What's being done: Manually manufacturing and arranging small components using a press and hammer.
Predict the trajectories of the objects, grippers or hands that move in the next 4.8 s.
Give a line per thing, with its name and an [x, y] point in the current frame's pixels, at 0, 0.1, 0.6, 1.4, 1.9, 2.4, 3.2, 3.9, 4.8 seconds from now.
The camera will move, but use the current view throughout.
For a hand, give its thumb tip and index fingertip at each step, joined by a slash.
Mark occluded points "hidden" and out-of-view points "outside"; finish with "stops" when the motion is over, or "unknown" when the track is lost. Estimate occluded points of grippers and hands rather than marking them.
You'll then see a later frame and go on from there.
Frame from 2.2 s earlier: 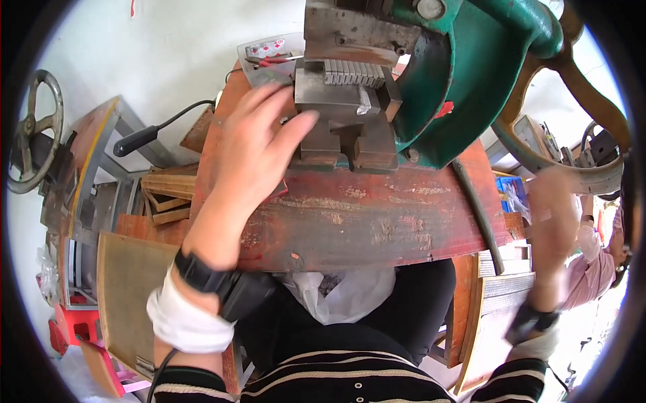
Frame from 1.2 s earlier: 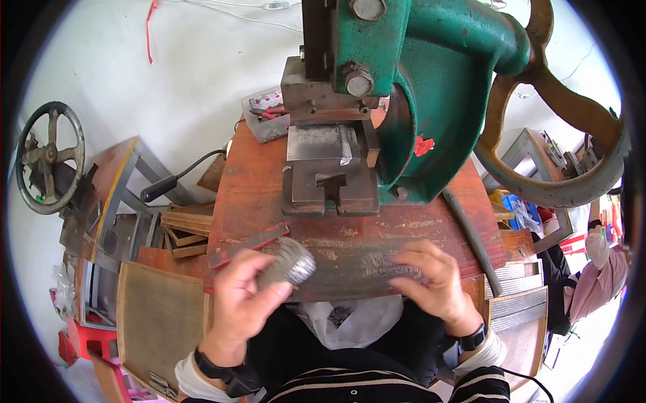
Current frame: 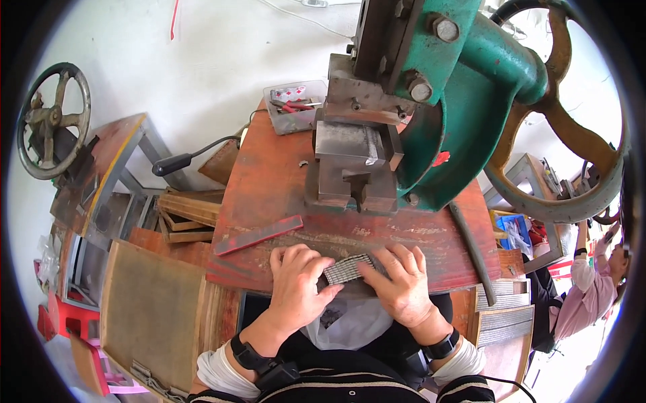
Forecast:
long-handled hammer: [470, 247] [470, 247] [470, 247] [468, 235] [443, 262] [414, 260] [402, 264] [409, 260] [407, 252]
left hand: [337, 288]/[331, 263] [336, 287]/[330, 263] [335, 289]/[331, 263] [353, 283]/[346, 259] [353, 283]/[345, 259] [357, 282]/[348, 259] stops
right hand: [374, 286]/[360, 266] [361, 293]/[343, 275] [359, 285]/[354, 255] [455, 235]/[462, 216] [442, 273]/[442, 254] [407, 280]/[405, 248] [404, 275]/[391, 246] [408, 271]/[398, 240] [408, 264]/[403, 228]

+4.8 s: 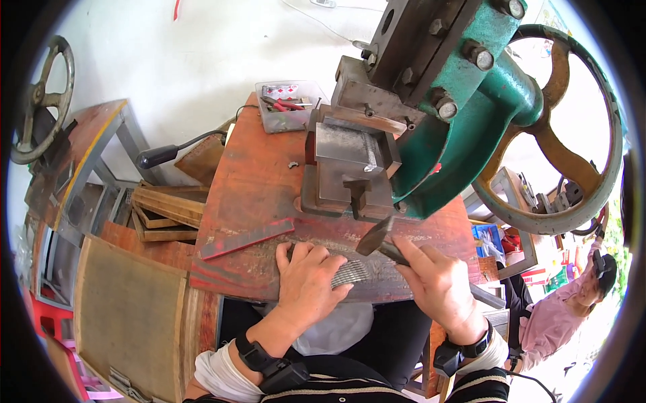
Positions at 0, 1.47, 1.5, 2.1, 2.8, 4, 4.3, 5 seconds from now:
bunch of silver metal link strips: [348, 273] [338, 271] [338, 271] [353, 262] [366, 266] [305, 337] [312, 325] hidden
long-handled hammer: [404, 258] [455, 256] stops
left hand: [346, 286]/[343, 261] [331, 289]/[325, 263] [331, 288]/[325, 262] [339, 280]/[336, 250] [354, 281]/[354, 250] [296, 320]/[316, 319] [319, 318]/[312, 320] [118, 382]/[105, 364]
right hand: [402, 270]/[401, 235] [354, 285]/[348, 250] [354, 285]/[347, 250] [366, 281]/[372, 233] [378, 282]/[385, 232] [402, 337]/[399, 327] [406, 352]/[401, 338] [322, 356]/[306, 349]

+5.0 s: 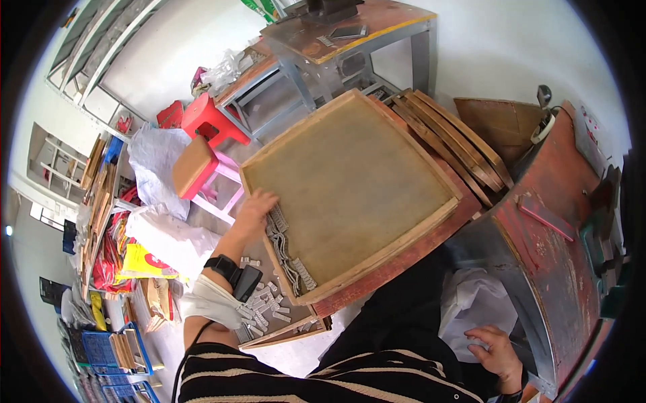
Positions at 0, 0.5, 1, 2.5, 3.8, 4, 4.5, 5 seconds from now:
bunch of silver metal link strips: [276, 217] [279, 225] [276, 225] [275, 217] [564, 286] [562, 296] [560, 280] [564, 277]
left hand: [264, 215]/[270, 194] [271, 223]/[285, 218] [273, 230]/[283, 222] [272, 227]/[275, 221] [549, 286]/[561, 268] [547, 297]/[560, 281] [305, 262]/[314, 248] [293, 284]/[299, 275]
right hand: [469, 351]/[469, 337] [459, 340]/[458, 327] [453, 335]/[452, 321] [443, 339]/[442, 326] [546, 323]/[567, 300] [553, 306]/[576, 281] [563, 302]/[574, 278] [569, 297]/[578, 275]

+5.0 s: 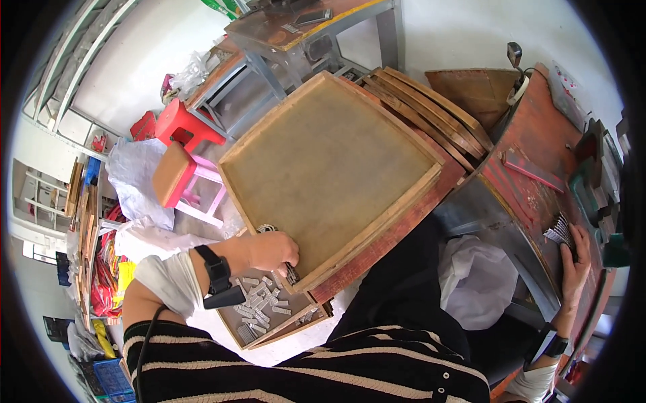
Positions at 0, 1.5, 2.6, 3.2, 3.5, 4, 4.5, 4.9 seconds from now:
bunch of silver metal link strips: [559, 231] [557, 232] [556, 252] [558, 239] [558, 240] [555, 238] [612, 187] [615, 166]
small bunch of metal link strips: [290, 271] [299, 232] [558, 239] hidden hidden hidden hidden hidden
left hand: [285, 274]/[289, 264] [306, 227]/[305, 220] [549, 245]/[552, 227] [542, 248]/[566, 223] [543, 251]/[570, 223] [537, 249]/[560, 217] [600, 192]/[609, 160] [603, 170]/[605, 139]
right hand: [567, 249]/[573, 227] [562, 252]/[570, 230] [549, 263]/[573, 230] [539, 263]/[570, 222] [531, 268]/[569, 231] [549, 258]/[563, 228] [606, 214]/[620, 194] [614, 189]/[619, 190]

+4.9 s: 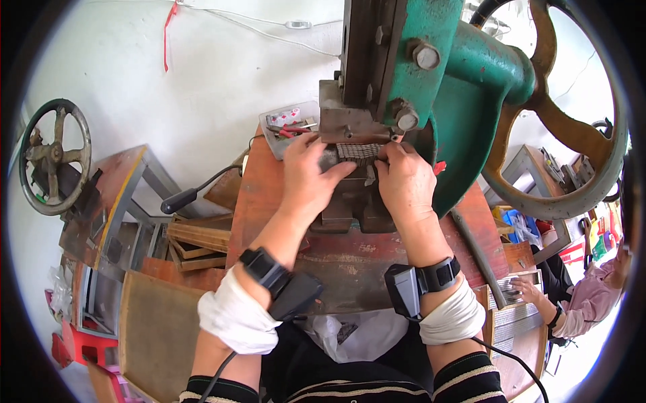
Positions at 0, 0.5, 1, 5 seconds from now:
flat red and grey bar: [270, 254] [269, 252] [353, 171] [304, 253]
left hand: [348, 172]/[333, 142] [250, 263]/[245, 248] [346, 172]/[317, 160] [361, 179]/[336, 143]
right hand: [381, 165]/[388, 159] [382, 159]/[383, 153] [425, 178]/[423, 169] unknown

